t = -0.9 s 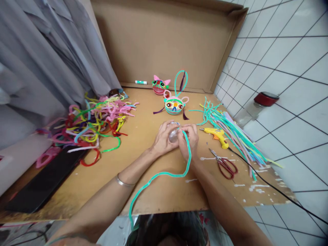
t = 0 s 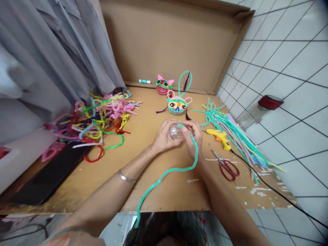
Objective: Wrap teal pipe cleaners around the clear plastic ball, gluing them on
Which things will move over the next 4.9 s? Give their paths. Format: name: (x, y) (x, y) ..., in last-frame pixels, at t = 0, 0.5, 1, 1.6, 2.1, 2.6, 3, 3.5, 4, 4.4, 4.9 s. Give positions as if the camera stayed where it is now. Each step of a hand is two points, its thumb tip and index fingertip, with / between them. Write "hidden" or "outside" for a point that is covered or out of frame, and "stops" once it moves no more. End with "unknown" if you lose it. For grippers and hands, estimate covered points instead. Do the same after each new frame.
long teal pipe cleaner: (169, 172) (149, 166) (143, 164) (142, 162) (142, 163) (143, 161) (141, 163) (142, 162) (144, 161) (142, 163) (141, 164)
left hand: (181, 140)/(179, 125) (181, 134)/(172, 120) (174, 123)/(170, 121) (175, 129)/(174, 119) (176, 123)/(177, 122) (177, 125)/(179, 122) (172, 118)/(178, 125) (174, 118)/(179, 124) (177, 131)/(170, 118) (179, 134)/(173, 118) (180, 140)/(174, 120)
right hand: (183, 129)/(182, 126) (183, 130)/(185, 119) (167, 139)/(177, 117) (170, 136)/(181, 116) (166, 139)/(179, 118) (165, 139)/(179, 118) (164, 141)/(179, 118) (167, 138)/(178, 120) (167, 139)/(181, 124) (167, 138)/(181, 124) (169, 139)/(179, 126)

